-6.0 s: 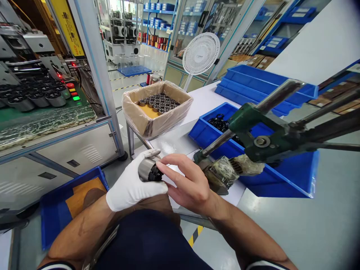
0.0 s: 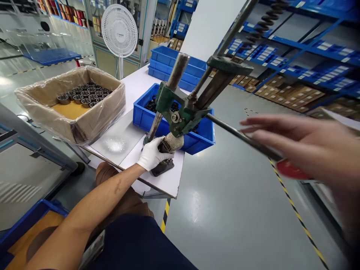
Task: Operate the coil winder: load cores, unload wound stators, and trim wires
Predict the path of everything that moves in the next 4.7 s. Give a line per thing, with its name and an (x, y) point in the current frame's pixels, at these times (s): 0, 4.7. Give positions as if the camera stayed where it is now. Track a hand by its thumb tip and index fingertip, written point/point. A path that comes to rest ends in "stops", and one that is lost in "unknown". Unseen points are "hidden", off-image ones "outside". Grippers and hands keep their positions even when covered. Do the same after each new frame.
left hand: (173, 156)/(167, 138) outside/(70, 169)
right hand: (231, 140)/(231, 132) (89, 214)/(89, 188)

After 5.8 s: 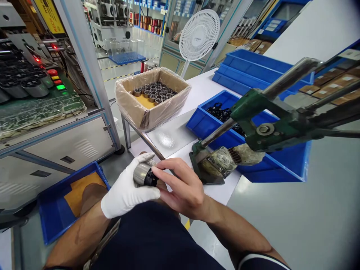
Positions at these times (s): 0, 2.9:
steel stator core: (141, 174) (130, 163)
left hand: (160, 190)/(152, 156) (130, 175)/(141, 148)
right hand: (156, 183)/(152, 172) (245, 169)/(254, 161)

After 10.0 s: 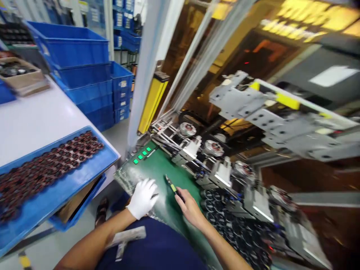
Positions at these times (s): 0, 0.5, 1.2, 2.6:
wire cutters: (173, 188) (220, 140) (207, 138) (247, 161)
left hand: (158, 196)/(158, 189) (155, 185)/(155, 182) (156, 182)/(157, 179) (155, 180)/(158, 177)
right hand: (176, 195)/(174, 192) (216, 138)/(210, 140) (203, 138)/(202, 139) (242, 162)/(237, 163)

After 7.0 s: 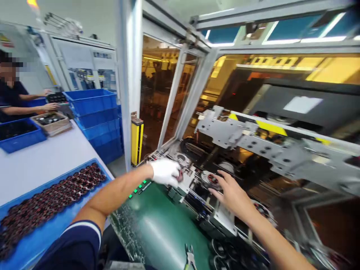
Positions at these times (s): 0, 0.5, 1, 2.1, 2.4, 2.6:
copper-wound stator: hidden (146, 232) (148, 214) (163, 213) stops
copper-wound stator: (211, 178) (200, 187) (186, 198) (175, 225) stops
copper-wound stator: (262, 210) (262, 210) (262, 210) (276, 198) (182, 203) (137, 223)
copper-wound stator: (333, 252) (333, 252) (333, 252) (328, 248) outside (240, 246)

